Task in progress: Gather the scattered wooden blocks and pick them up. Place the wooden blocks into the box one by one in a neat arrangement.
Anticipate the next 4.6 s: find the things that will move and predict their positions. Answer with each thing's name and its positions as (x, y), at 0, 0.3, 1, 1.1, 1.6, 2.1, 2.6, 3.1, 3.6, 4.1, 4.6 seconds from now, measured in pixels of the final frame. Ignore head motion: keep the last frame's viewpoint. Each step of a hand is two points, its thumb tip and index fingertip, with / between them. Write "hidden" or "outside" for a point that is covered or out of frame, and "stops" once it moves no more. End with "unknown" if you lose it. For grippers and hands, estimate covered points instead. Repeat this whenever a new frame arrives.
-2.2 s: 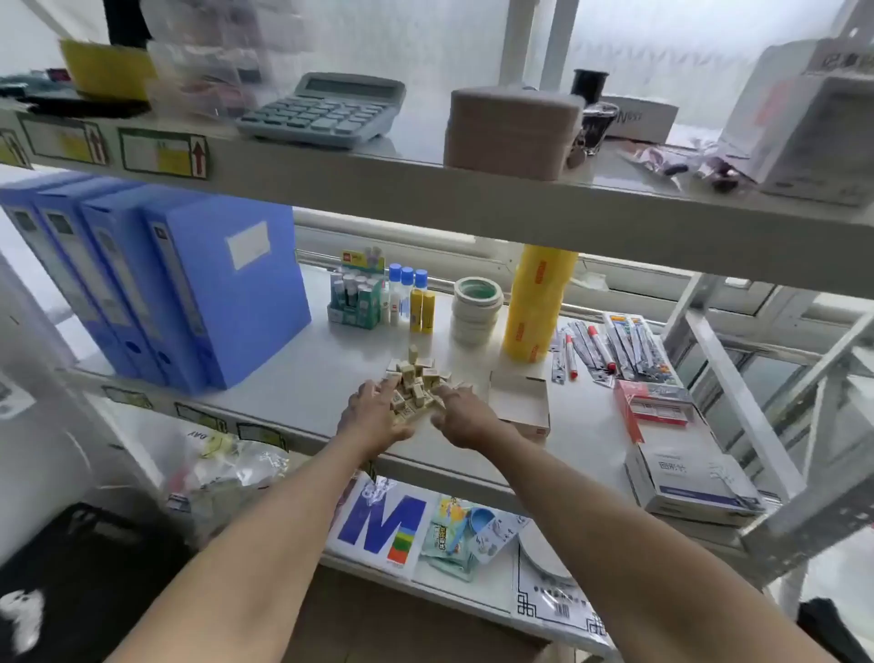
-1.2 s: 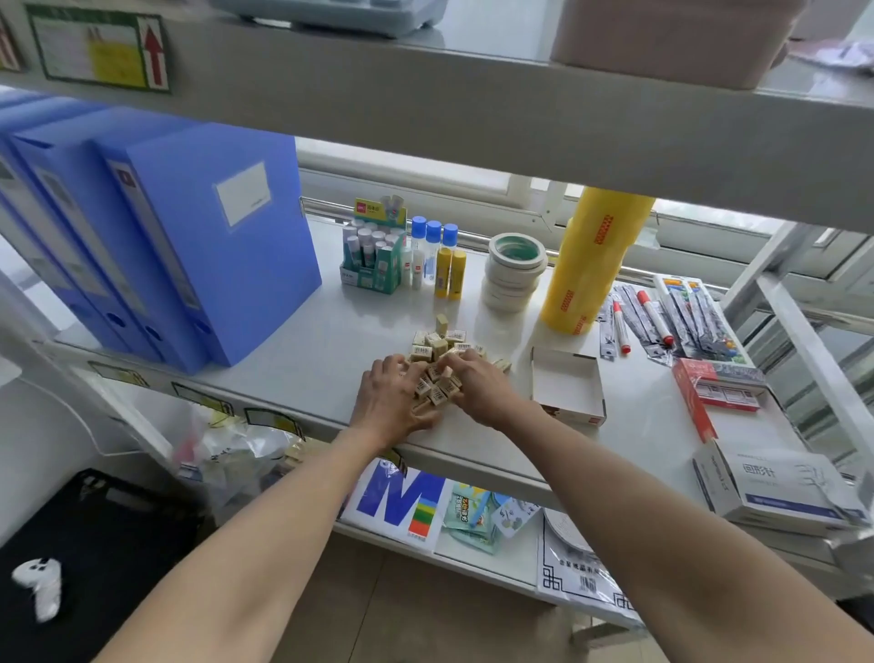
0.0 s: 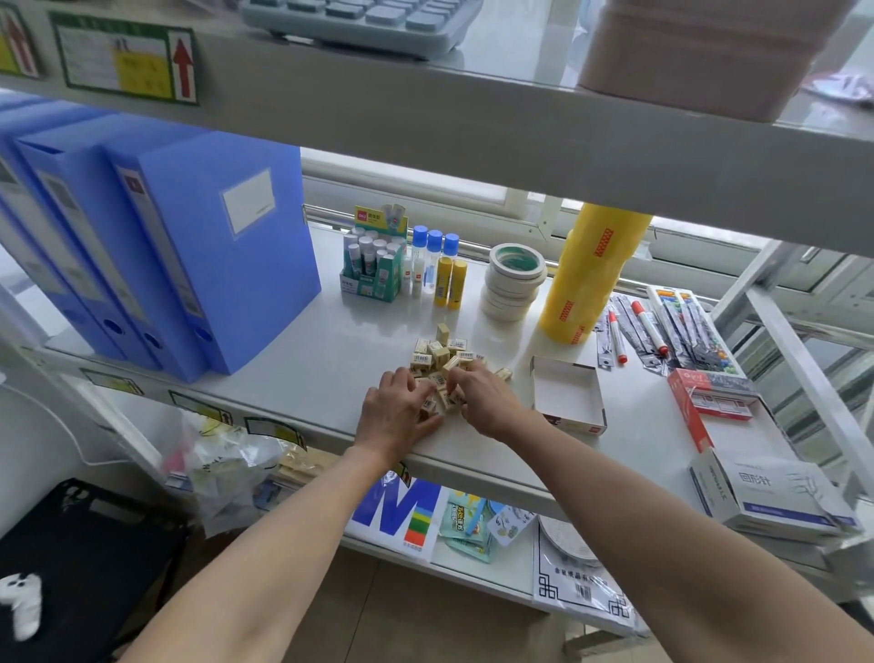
handful of small wooden blocks: (429, 394) (419, 389) (418, 388) (421, 387) (431, 384) (454, 378) (510, 389) hidden hidden hidden (515, 376)
small beige wooden block: hidden hidden hidden hidden hidden hidden (567, 374) (569, 375) (542, 366) (539, 367) (546, 369)
left hand: (442, 416)/(431, 390) (422, 410)/(426, 396) (424, 403)/(419, 389) (425, 391)/(418, 381) (418, 338)/(459, 349) (464, 352)/(471, 357) (525, 372)/(521, 373) (537, 371)/(535, 368) (539, 386)/(538, 371) (538, 388)/(539, 378) (520, 351)/(530, 375)
right hand: (464, 398)/(449, 382) (460, 397)/(450, 382) (447, 399)/(451, 381) (447, 388)/(453, 369) (442, 367)/(444, 349) (494, 342)/(500, 340) (577, 361)/(568, 376) (580, 373)/(577, 375) (556, 364)/(557, 365) (549, 380)/(550, 373) (547, 348)/(544, 352)

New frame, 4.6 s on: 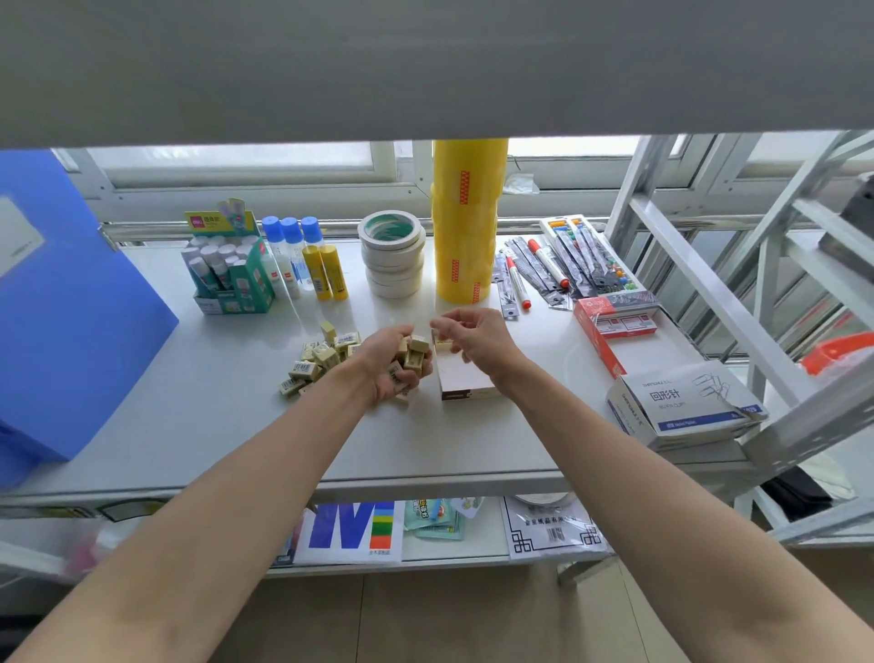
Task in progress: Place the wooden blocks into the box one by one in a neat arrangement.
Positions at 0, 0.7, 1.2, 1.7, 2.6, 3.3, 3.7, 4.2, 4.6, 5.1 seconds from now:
small beige wooden block: hidden (447, 333) (450, 332) (452, 337) (462, 340) stops
small beige wooden block: hidden hidden hidden hidden hidden hidden hidden (415, 349) (430, 338) (460, 334)
left hand: (411, 330)/(426, 353) (435, 330)/(442, 350) (436, 333)/(441, 341) (443, 335)/(438, 340) (434, 365)/(426, 365) (437, 366)/(432, 359) (436, 322)/(435, 343) (396, 303)/(437, 343) (416, 305)/(435, 344) (457, 327)/(452, 340)
right hand: (434, 321)/(433, 326) (443, 345)/(449, 330) (454, 333)/(454, 330) (451, 345)/(446, 327) (471, 331)/(477, 329) (480, 339)/(474, 332) (470, 321)/(468, 321) (416, 346)/(420, 344) (430, 331)/(433, 328) (464, 325)/(466, 321)

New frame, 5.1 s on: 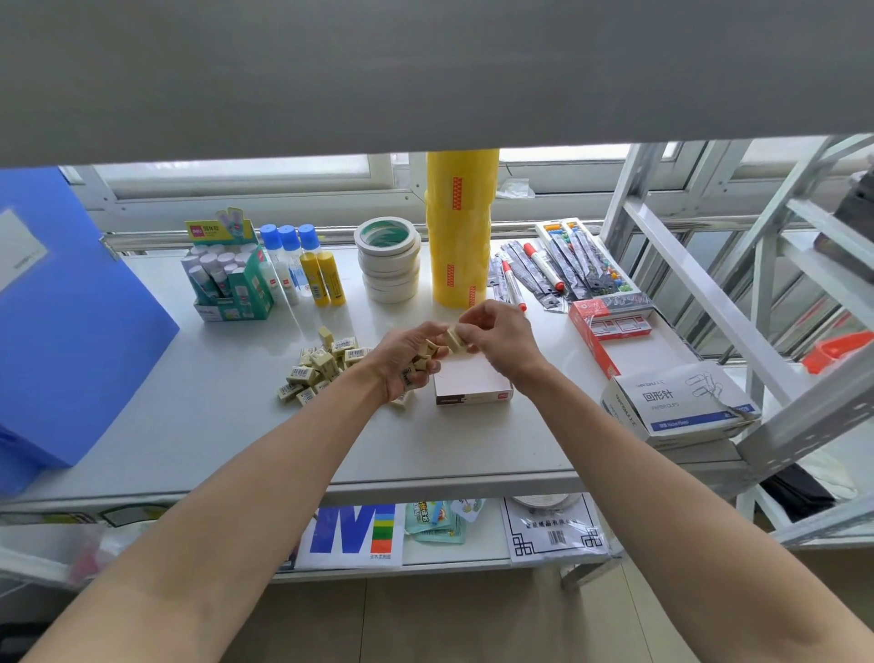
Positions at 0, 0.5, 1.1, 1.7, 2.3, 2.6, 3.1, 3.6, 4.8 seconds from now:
handful of small wooden blocks: (419, 360) (420, 358) hidden hidden (406, 355) (405, 359) (402, 373) hidden hidden
small beige wooden block: (455, 338) (463, 327) (481, 343) (479, 341) hidden hidden hidden hidden hidden
small beige wooden block: hidden hidden hidden hidden hidden hidden (437, 323) (448, 341) (440, 357)
left hand: (451, 330)/(446, 343) (444, 337)/(439, 339) (430, 365)/(424, 365) (433, 364)/(426, 361) (394, 310)/(427, 340) (381, 304)/(427, 334) (436, 326)/(433, 346) (433, 342)/(435, 356) (437, 373)/(423, 382)
right hand: (458, 329)/(461, 325) (455, 333)/(463, 321) (489, 338)/(483, 332) (500, 335)/(482, 334) (452, 322)/(451, 326) (401, 337)/(409, 343) (442, 333)/(439, 316) (452, 353)/(450, 324) (450, 359)/(447, 357)

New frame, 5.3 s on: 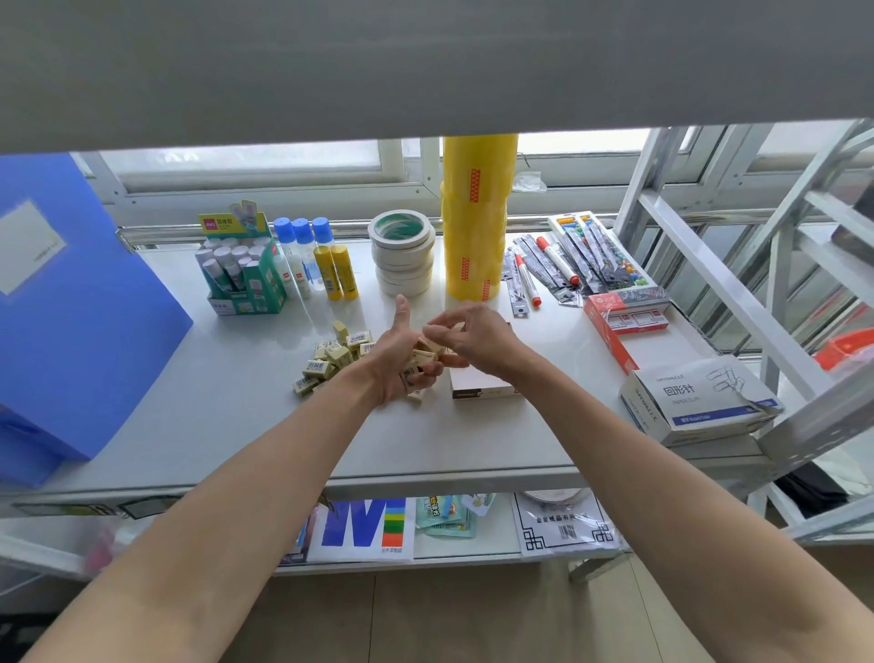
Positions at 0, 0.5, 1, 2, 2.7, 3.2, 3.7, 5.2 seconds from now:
handful of small wooden blocks: (421, 365) (429, 362) (437, 359) hidden (412, 346) (416, 345) (434, 354) hidden
small beige wooden block: hidden (436, 332) (469, 324) (476, 347) hidden hidden (478, 348) (478, 348)
small beige wooden block: hidden hidden hidden hidden hidden (436, 334) (463, 327) (497, 346)
left hand: (404, 296)/(455, 349) (422, 287)/(464, 324) (462, 326)/(462, 344) (452, 369)/(445, 357) (368, 304)/(433, 322) (400, 296)/(440, 323) (454, 325)/(463, 333) (454, 370)/(442, 352)
right hand: (425, 328)/(426, 333) (439, 331)/(441, 321) (477, 309)/(473, 323) (494, 349)/(489, 345) (420, 344)/(418, 323) (429, 349)/(432, 330) (465, 337)/(472, 319) (504, 340)/(502, 340)

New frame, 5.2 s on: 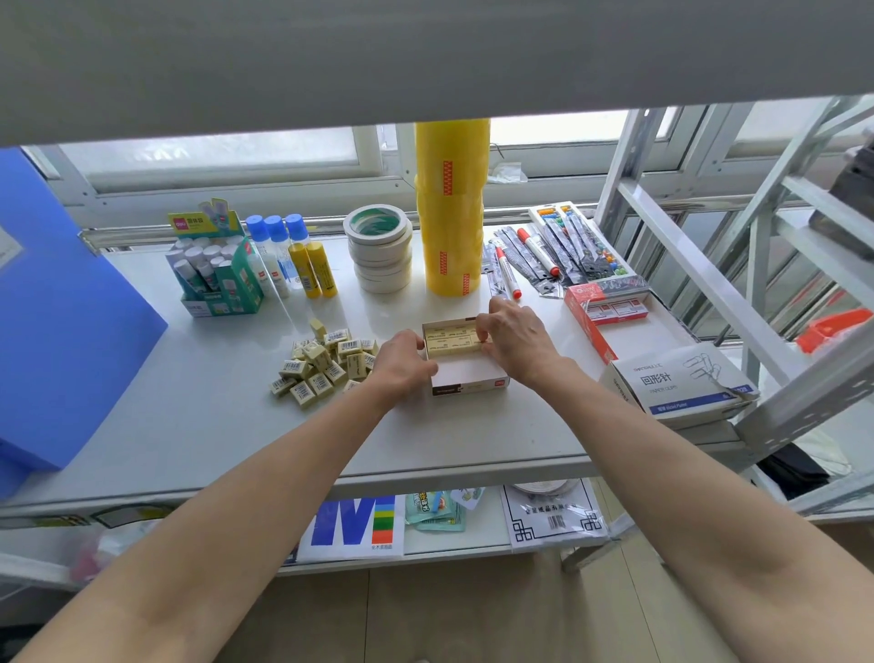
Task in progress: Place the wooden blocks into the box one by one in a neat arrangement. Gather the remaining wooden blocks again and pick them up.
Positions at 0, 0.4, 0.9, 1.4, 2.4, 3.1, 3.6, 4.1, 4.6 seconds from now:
handful of small wooden blocks: hidden hidden hidden hidden hidden (315, 382) (334, 393) (341, 395) (335, 389)
small beige wooden block: hidden (402, 345) (432, 333) (435, 333) (438, 357) stops
left hand: (434, 365)/(422, 347) (362, 307)/(421, 322) (408, 300)/(434, 328) (425, 328)/(436, 333) (428, 378)/(422, 365) (339, 396)/(288, 353) (350, 405)/(330, 369) (356, 405)/(345, 382) (349, 403)/(336, 387)
right hand: (483, 334)/(482, 334) (445, 315)/(444, 314) (423, 346)/(432, 327) (431, 346)/(437, 321) (449, 365)/(451, 357) (371, 382)/(378, 358) (357, 399)/(356, 372) (356, 394)/(353, 382) (367, 394)/(368, 379)

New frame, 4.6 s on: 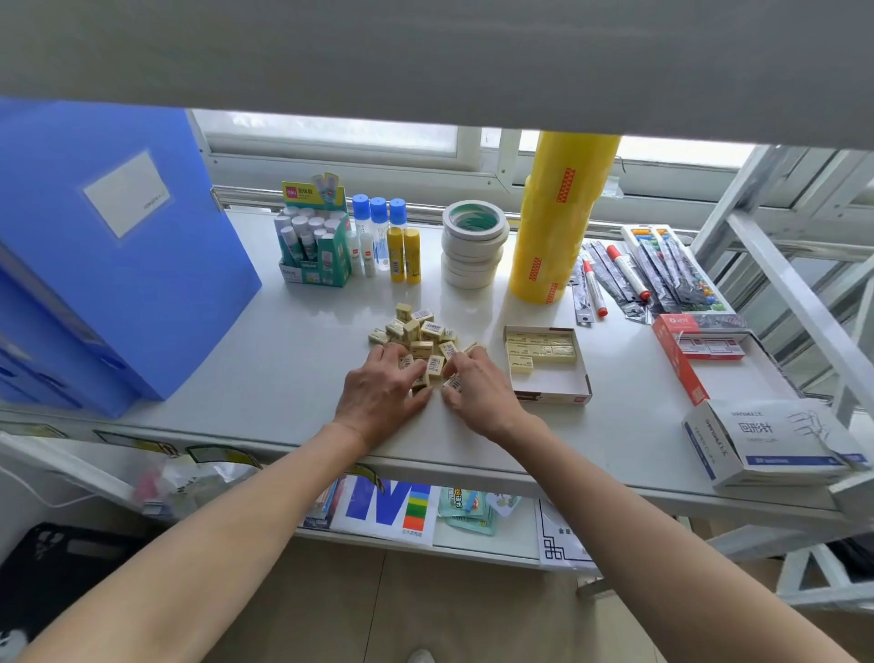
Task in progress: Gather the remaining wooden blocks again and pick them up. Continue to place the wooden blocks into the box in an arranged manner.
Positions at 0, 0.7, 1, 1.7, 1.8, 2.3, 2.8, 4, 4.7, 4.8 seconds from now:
handful of small wooden blocks: (412, 375) (397, 362) (407, 356) (489, 370) (493, 369) (498, 357) (500, 364) (481, 370) hidden hidden
small beige wooden block: hidden hidden (456, 347) (528, 342) (531, 341) (549, 363) stops
small beige wooden block: hidden hidden hidden hidden hidden hidden hidden (545, 330) (573, 346) (578, 352)
left hand: (425, 391)/(414, 373) (387, 323)/(413, 329) (400, 326)/(426, 324) (521, 342)/(510, 354) (527, 343)/(516, 354) (513, 365)/(502, 377) (509, 371)/(497, 364) (509, 326)/(521, 355) (533, 341)/(521, 344) (522, 348)/(500, 341)
right hand: (445, 386)/(447, 371) (415, 348)/(398, 340) (467, 317)/(450, 323) (531, 337)/(521, 332) (523, 345)/(523, 333) (552, 369)/(549, 354) (553, 368)/(549, 367) (547, 328)/(544, 325) (571, 357)/(574, 343) (576, 361)/(577, 347)

